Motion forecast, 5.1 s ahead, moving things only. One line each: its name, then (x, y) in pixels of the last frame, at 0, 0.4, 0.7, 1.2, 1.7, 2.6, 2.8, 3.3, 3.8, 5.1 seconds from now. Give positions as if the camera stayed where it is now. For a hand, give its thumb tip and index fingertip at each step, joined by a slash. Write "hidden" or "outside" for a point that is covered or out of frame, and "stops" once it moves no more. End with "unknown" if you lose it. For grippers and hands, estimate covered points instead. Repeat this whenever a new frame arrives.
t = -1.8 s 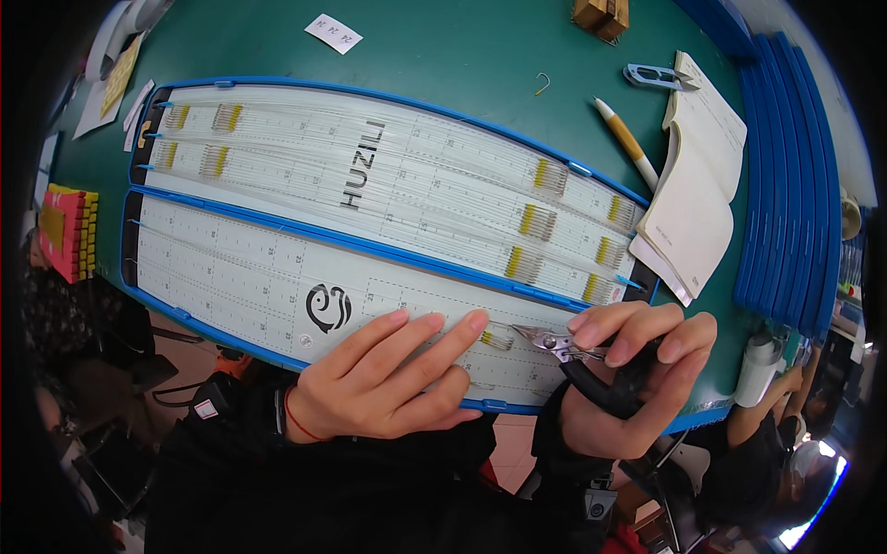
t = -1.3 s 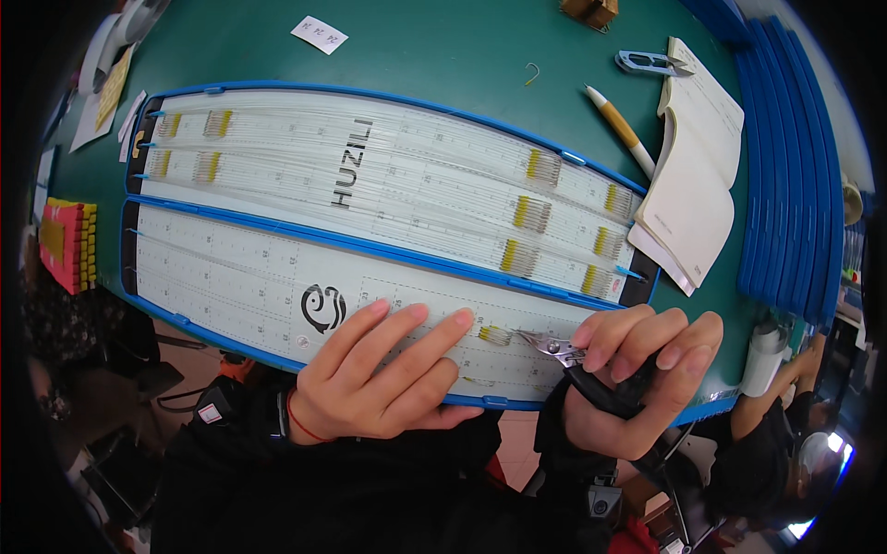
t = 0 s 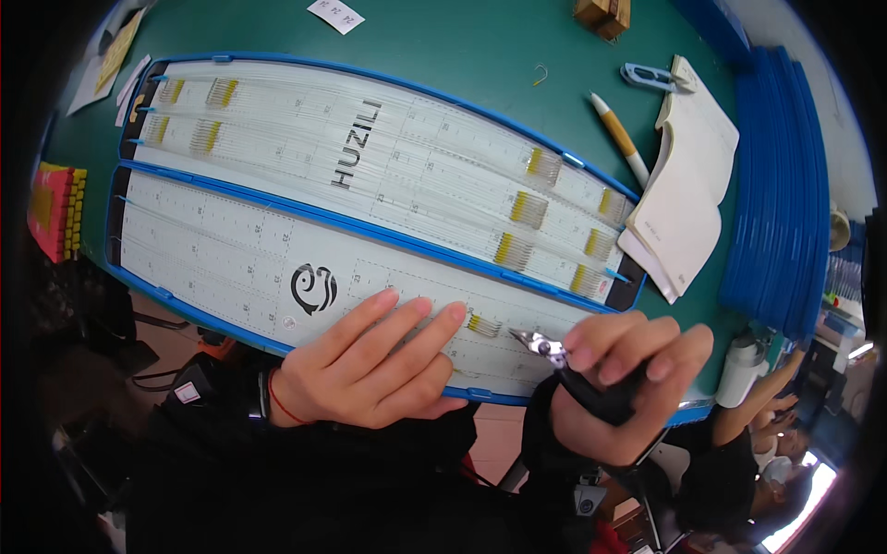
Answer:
black-handled pliers: (574, 374) hidden hidden hidden (631, 400) (591, 377) (591, 376) (590, 376) stops
small fishing hook on line: (541, 75) (541, 75) hidden hidden hidden (542, 344) (543, 344) (543, 343) (541, 343) (548, 345)
left hand: (457, 392)/(420, 351) (447, 388)/(411, 361) (450, 389)/(405, 371) (441, 422)/(431, 355) (478, 416)/(496, 337) (493, 403)/(496, 320) (494, 402)/(495, 321) (488, 406)/(493, 326) (487, 407)/(476, 361) (485, 404)/(477, 357)
right hand: (707, 381)/(665, 363) (561, 110)/(565, 102) (595, 82)/(596, 70) (565, 335)/(572, 333) (623, 399)/(660, 387) (692, 365)/(660, 371) (694, 368)/(660, 374) (692, 368)/(659, 376) (695, 375)/(658, 373) (692, 381)/(656, 382)

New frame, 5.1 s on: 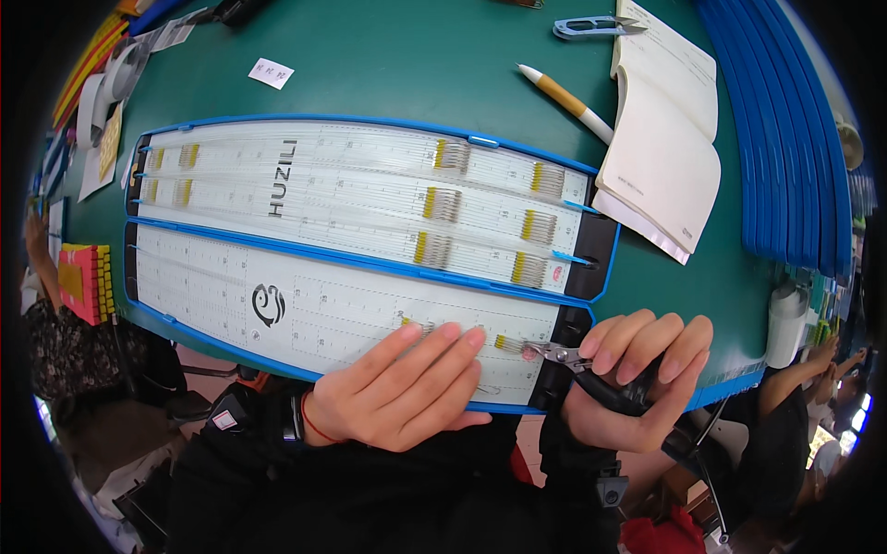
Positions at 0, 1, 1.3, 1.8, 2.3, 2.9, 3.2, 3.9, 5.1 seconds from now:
black-handled pliers: (590, 377) (592, 374) (592, 374) (599, 383) (675, 296) (675, 296) (675, 296) (675, 296) hidden
left hand: (479, 410)/(462, 362) (481, 418)/(467, 363) (481, 418)/(465, 363) (476, 411)/(448, 369) (450, 395)/(408, 388) (381, 393)/(361, 310) (369, 382)/(345, 305) (428, 474)/(438, 383) (207, 379)/(236, 384)
right hand: (715, 358)/(669, 366) (722, 364)/(678, 359) (711, 362)/(672, 366) (712, 383)/(681, 385) (696, 365)/(735, 347) (700, 390)/(705, 395) (700, 388)/(703, 393) (620, 513)/(622, 517) (225, 396)/(183, 349)

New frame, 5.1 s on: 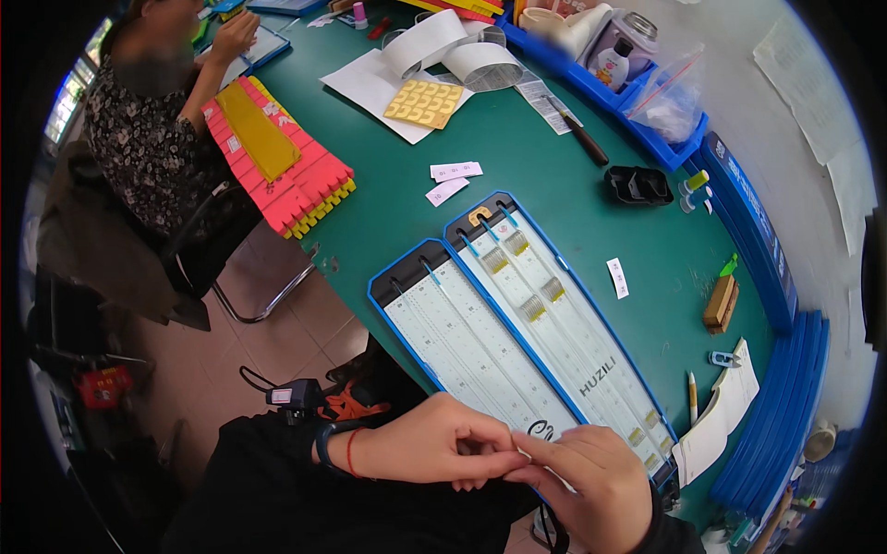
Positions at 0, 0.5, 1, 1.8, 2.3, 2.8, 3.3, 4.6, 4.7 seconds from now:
left hand: (515, 462)/(515, 470) (402, 286)/(411, 253) (400, 286)/(409, 258) (382, 306)/(426, 272) (405, 338)/(445, 292) (495, 408)/(536, 361) (540, 507)/(576, 462) (559, 506)/(581, 456) (559, 506)/(581, 456)
right hand: (532, 480)/(529, 441) (479, 307)/(481, 305) (459, 282)/(465, 285) (506, 353)/(491, 315) (655, 352)/(657, 351) (637, 463)/(644, 460) (642, 488)/(661, 473) (690, 498)/(668, 495) (691, 500)/(668, 496)

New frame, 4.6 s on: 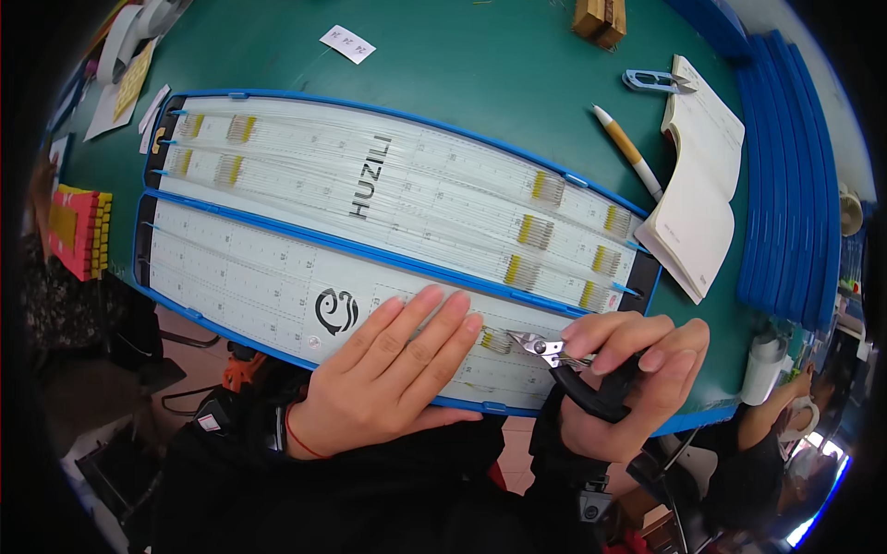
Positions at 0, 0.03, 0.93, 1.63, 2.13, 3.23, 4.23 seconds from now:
black-handled pliers: (574, 371) (575, 372) (575, 377) (707, 398) hidden (655, 401) (616, 382)
left hand: (475, 404)/(464, 318) (475, 404)/(464, 319) (469, 410)/(459, 322) (452, 402)/(457, 330) (456, 406)/(421, 386) (501, 428)/(520, 347) (506, 420)/(512, 340)
right hand: (699, 359)/(650, 353) (702, 361)/(653, 355) (704, 363)/(654, 357) (788, 392)/(768, 363) (509, 18)/(517, 14) (627, 384)/(645, 383) (713, 370)/(679, 380)

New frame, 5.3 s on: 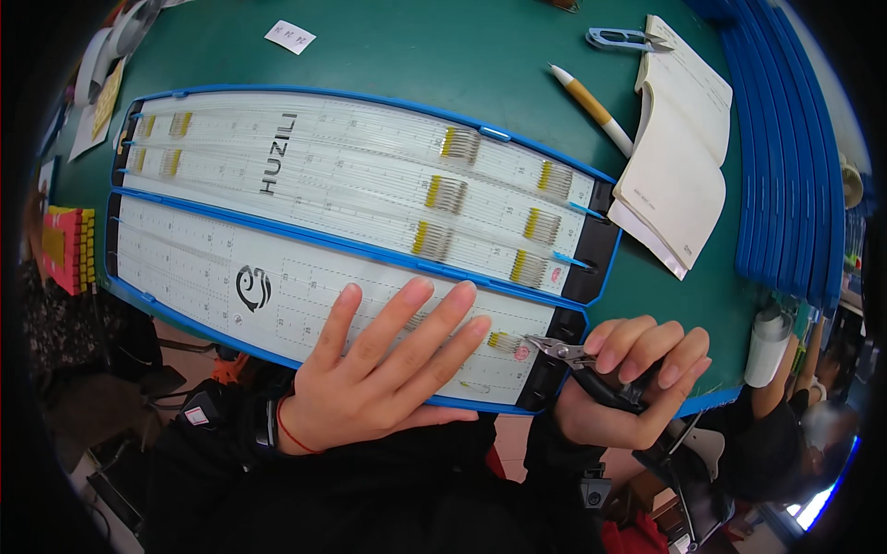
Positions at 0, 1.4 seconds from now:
left hand: (473, 415)/(471, 325) (349, 458)/(362, 443)

